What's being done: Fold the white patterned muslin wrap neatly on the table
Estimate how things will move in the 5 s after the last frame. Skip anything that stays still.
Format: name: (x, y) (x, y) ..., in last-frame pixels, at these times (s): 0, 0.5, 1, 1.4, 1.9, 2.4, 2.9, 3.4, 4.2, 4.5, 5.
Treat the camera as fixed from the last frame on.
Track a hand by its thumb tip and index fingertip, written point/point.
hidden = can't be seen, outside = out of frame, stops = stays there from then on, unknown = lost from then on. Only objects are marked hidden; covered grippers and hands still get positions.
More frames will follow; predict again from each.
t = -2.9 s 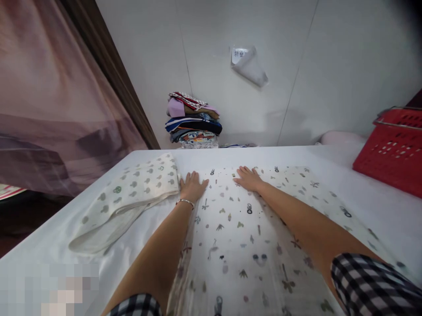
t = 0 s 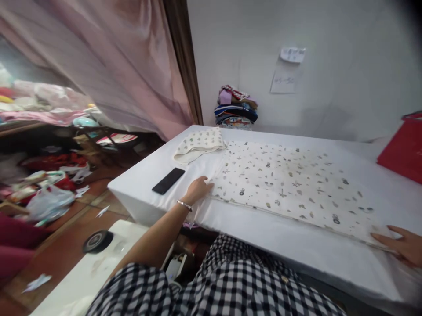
left hand: (211, 184)/(207, 180) (210, 190)/(209, 183) (210, 189)/(208, 180) (244, 201)/(247, 197) (264, 207)/(264, 207) (265, 206)/(264, 208) (266, 208)/(265, 208) (263, 205)/(264, 209) (266, 207)/(264, 210) (266, 206)/(265, 208) (269, 211)/(268, 208)

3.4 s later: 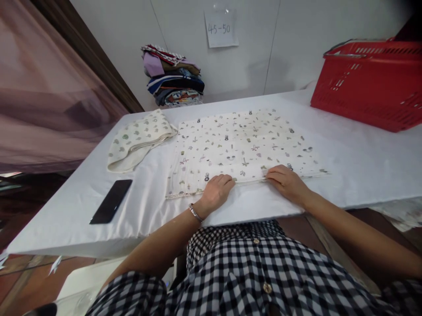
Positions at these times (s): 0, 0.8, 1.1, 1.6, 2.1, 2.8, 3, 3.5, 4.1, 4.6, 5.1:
left hand: (231, 183)/(233, 185) (233, 184)/(233, 186) (233, 183)/(234, 185) (237, 187)/(235, 184) (234, 181)/(233, 182) (236, 183)/(237, 184) (238, 184)/(240, 184) (240, 187)/(241, 189) (237, 183)/(240, 184) (241, 188)/(243, 190) (240, 185)/(242, 186)
right hand: (269, 179)/(264, 180) (268, 179)/(263, 181) (269, 178)/(264, 179) (267, 181)/(264, 180) (266, 181)/(263, 178) (267, 176)/(262, 174) (267, 174)/(262, 174) (266, 178)/(262, 176) (262, 179)/(258, 176) (259, 181)/(253, 175) (250, 183)/(245, 180)

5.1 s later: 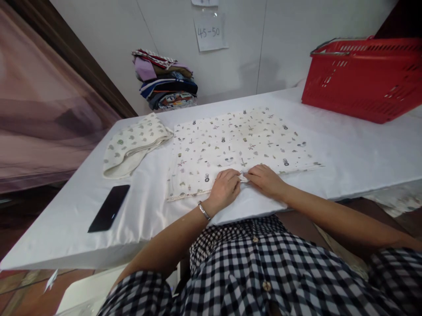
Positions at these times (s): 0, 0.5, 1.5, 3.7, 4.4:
white patterned muslin wrap: (236, 148) (236, 148) (222, 150) (230, 149) (234, 145)
left hand: (239, 182)/(240, 183) (234, 185)/(235, 186) (233, 182)/(238, 179) (228, 192)/(234, 185) (229, 192)/(233, 187)
right hand: (248, 181)/(244, 177) (249, 179)/(244, 178) (298, 168)/(286, 161) (282, 170)/(276, 162) (226, 165)/(217, 154)

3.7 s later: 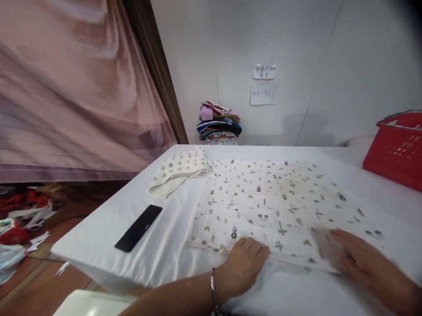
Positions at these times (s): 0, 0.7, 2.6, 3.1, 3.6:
white patterned muslin wrap: (267, 202) (274, 201) (258, 208) (255, 209) (257, 204)
right hand: (339, 260)/(329, 241) (261, 222)/(252, 203) (248, 168)/(251, 163) (271, 164)/(276, 160) (293, 172)/(297, 169)

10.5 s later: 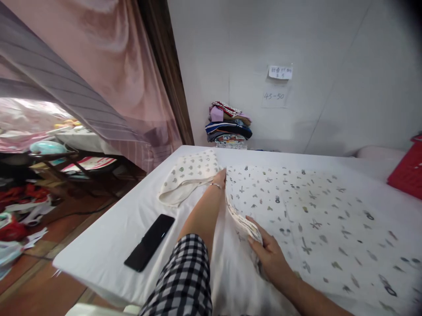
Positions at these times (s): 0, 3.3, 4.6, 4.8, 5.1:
white patterned muslin wrap: (303, 219) (303, 215) (289, 224) (289, 225) (266, 173)
right hand: (249, 236)/(245, 219) (335, 281)/(320, 276) (347, 206)/(331, 207) (347, 220)/(343, 220) (361, 173)/(352, 169)

